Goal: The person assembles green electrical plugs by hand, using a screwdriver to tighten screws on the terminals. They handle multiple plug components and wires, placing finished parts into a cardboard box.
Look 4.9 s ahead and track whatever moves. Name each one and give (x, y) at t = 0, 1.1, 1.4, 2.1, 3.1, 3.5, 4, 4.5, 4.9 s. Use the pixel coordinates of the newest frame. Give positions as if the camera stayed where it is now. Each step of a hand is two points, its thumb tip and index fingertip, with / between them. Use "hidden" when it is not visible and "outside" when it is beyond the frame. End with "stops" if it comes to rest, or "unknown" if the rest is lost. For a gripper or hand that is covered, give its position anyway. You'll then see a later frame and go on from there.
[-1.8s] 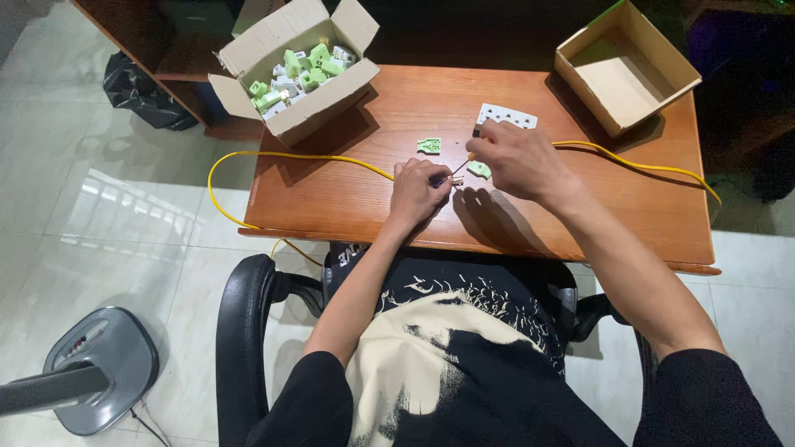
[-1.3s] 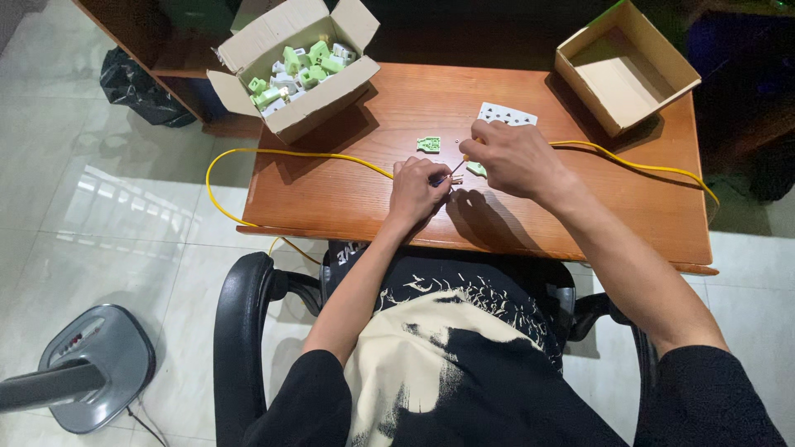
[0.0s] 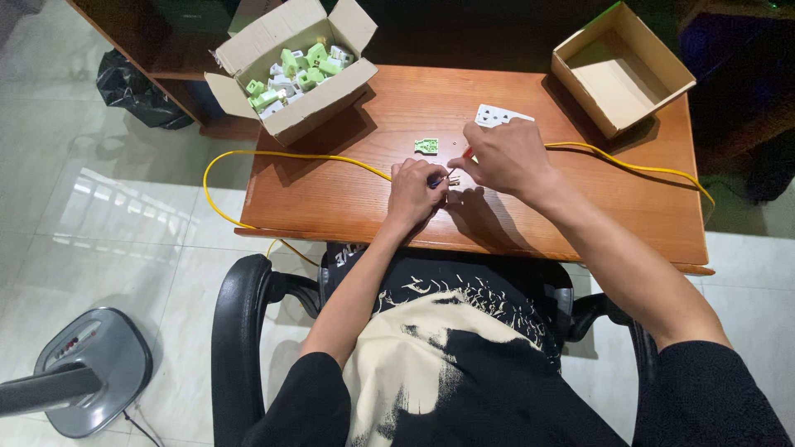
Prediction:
right hand: (459, 163)/(480, 144) (462, 163)/(478, 145) (459, 162)/(470, 141) (455, 157)/(463, 141) (435, 165)/(448, 148) (445, 169)/(449, 151) (440, 163)/(446, 149) (450, 158)/(466, 150) (454, 157)/(470, 151)

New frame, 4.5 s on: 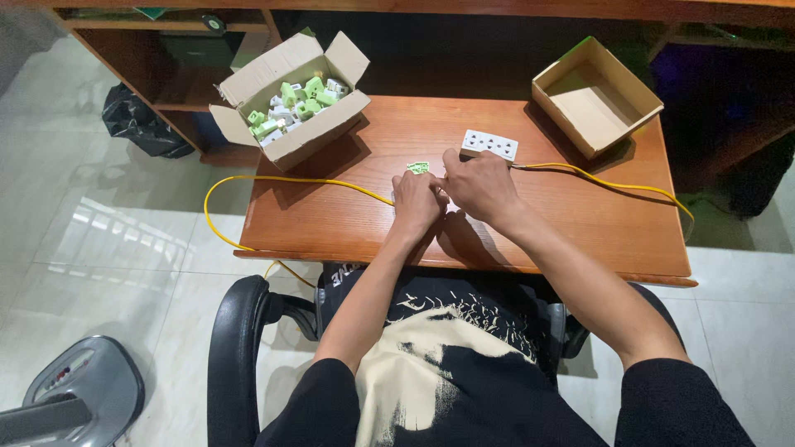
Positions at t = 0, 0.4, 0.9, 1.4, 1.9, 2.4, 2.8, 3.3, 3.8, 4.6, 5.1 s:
red and yellow screwdriver: hidden hidden hidden (476, 165) (506, 184) (504, 192) stops
green plug base half: (417, 168) (417, 168) (417, 168) (417, 168) (417, 168) (417, 168) (423, 177) (424, 195) stops
yellow cable with metal prongs: (333, 181) (333, 182) (334, 181) (332, 181) (329, 180) (317, 169) (319, 167) (323, 174) (322, 173) (335, 177) (335, 177)
left hand: (442, 195)/(440, 196) (440, 195)/(440, 196) (439, 194)/(434, 197) (446, 212)/(433, 199) (429, 205)/(429, 198) (416, 170)/(416, 166) (418, 177)/(419, 172) (421, 192)/(424, 184) (423, 196)/(423, 178) (227, 240)/(226, 254) (261, 323)/(233, 320)
right hand: (440, 179)/(455, 170) (444, 177)/(459, 171) (436, 179)/(443, 178) (473, 167)/(479, 156) (508, 196)/(520, 190) (438, 189)/(442, 180) (425, 187)/(433, 167) (431, 204)/(429, 179) (430, 205)/(432, 164) (669, 170)/(686, 158) (615, 184)/(637, 160)

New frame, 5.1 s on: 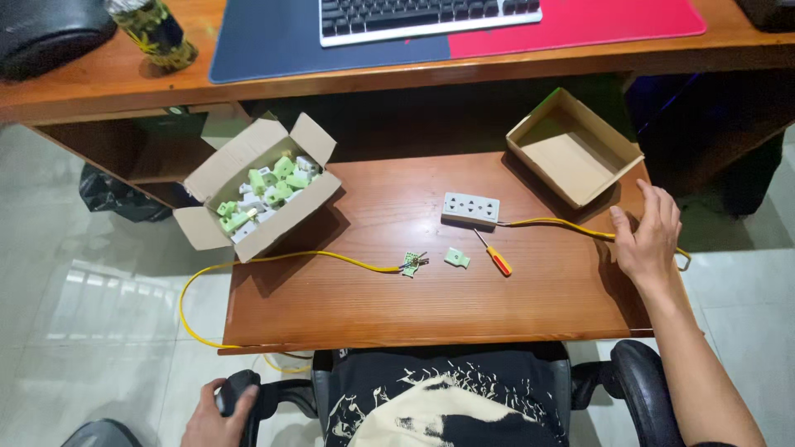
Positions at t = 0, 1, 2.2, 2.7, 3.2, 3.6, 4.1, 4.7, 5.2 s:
red and yellow screwdriver: (493, 253) (493, 253) (493, 253) (493, 253) (496, 236) (508, 242) (512, 254) stops
green plug base half: (411, 264) (411, 264) (411, 264) (411, 264) (408, 249) (416, 253) (421, 264) (424, 273) (424, 275)
yellow cable with metal prongs: (313, 252) (313, 252) (313, 252) (313, 252) (306, 236) (313, 235) (312, 238) (312, 243) (310, 248)
left hand: (253, 388)/(225, 386) (255, 389)/(221, 365) (266, 394)/(243, 356) (266, 356)/(234, 347) (407, 268)/(402, 245) (411, 260)/(413, 254) (414, 266)/(415, 255) (414, 265)/(409, 257) (417, 268)/(417, 265)
right hand: (618, 211)/(639, 182) (536, 77)/(514, 79) (549, 26)/(552, 27) (518, 88)/(520, 80) (503, 251)/(512, 240) (520, 258)/(523, 244) (434, 282)/(428, 248) (426, 279)/(429, 258) (436, 265)/(435, 260)

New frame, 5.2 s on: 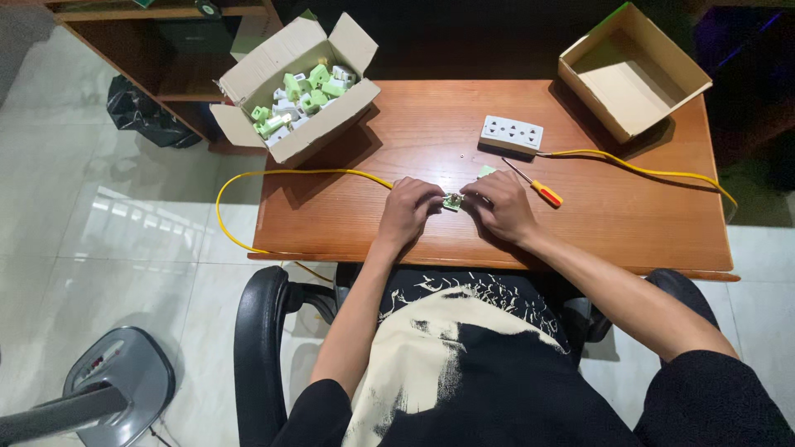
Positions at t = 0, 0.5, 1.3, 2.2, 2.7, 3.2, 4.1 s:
green plug cover half: (486, 171) (486, 171) (486, 171) (486, 171) (481, 174) (476, 179) (480, 193)
right hand: (463, 198)/(462, 193) (463, 201)/(462, 197) (467, 200)/(464, 200) (469, 204)/(465, 208) (479, 181)/(476, 166) (473, 190)/(471, 168) (492, 189)/(482, 184)

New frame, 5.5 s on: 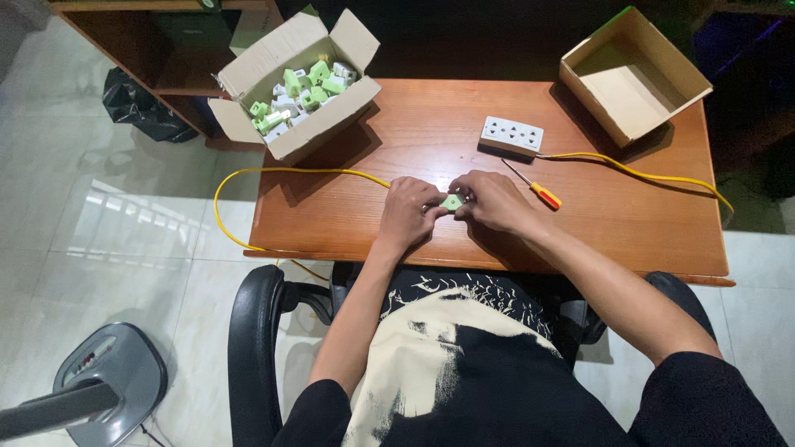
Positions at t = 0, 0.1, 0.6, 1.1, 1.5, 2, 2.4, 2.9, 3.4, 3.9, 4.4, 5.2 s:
green plug base half: (451, 205) (452, 206) (456, 201) (457, 193) (424, 174) (424, 174) (448, 172) stops
green plug cover half: (452, 201) (454, 202) (456, 198) (457, 191) (424, 172) (424, 173) (448, 171) stops
yellow cable with metal prongs: (340, 171) (340, 171) (344, 174) (346, 183) (329, 187) (325, 186) (338, 188) (340, 185) (341, 186) (340, 188) (340, 187) (339, 176)
small metal screw: (461, 158) (461, 158) (461, 158) (461, 158) (461, 158) (461, 158) (459, 162) (456, 167) (454, 172) stops
left hand: (446, 211)/(444, 202) (447, 212)/(444, 202) (451, 210)/(446, 205) (458, 200)/(457, 190) (427, 176)/(425, 177) (429, 180)/(423, 178) (458, 184)/(449, 175) (449, 176)/(449, 163) (463, 177)/(456, 166) (457, 173)/(451, 164) (458, 177)/(451, 166) (458, 184)/(451, 174)
right hand: (453, 217)/(454, 198) (455, 217)/(456, 199) (458, 209)/(457, 193) (462, 202)/(462, 167) (464, 190)/(460, 172) (499, 186)/(495, 176) (458, 165)/(451, 157) (455, 156)/(462, 156) (453, 160)/(450, 161) (459, 155)/(456, 160) (457, 168)/(455, 168) (512, 194)/(522, 174)

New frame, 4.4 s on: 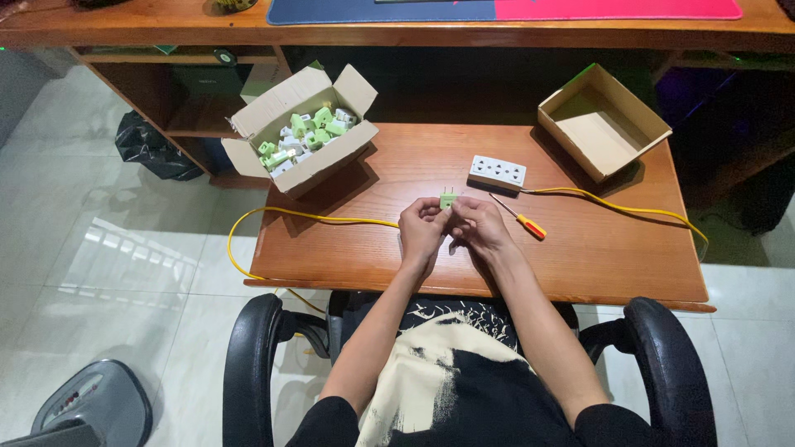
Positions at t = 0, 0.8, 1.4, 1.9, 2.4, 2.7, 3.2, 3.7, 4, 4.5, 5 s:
red and yellow screwdriver: (520, 219) (511, 213) (505, 226) (478, 222) (472, 220) (483, 220) (486, 217) (485, 220) (479, 224) (484, 220) (484, 218)
right hand: (450, 202)/(449, 202) (502, 226)/(510, 208) (501, 230)/(494, 224) (481, 223)/(476, 219) (477, 222)/(471, 218) (474, 221)/(489, 206) (474, 221)/(497, 203) (478, 223)/(494, 215) (476, 229)/(482, 224) (479, 222)/(499, 213) (476, 222)/(497, 212)

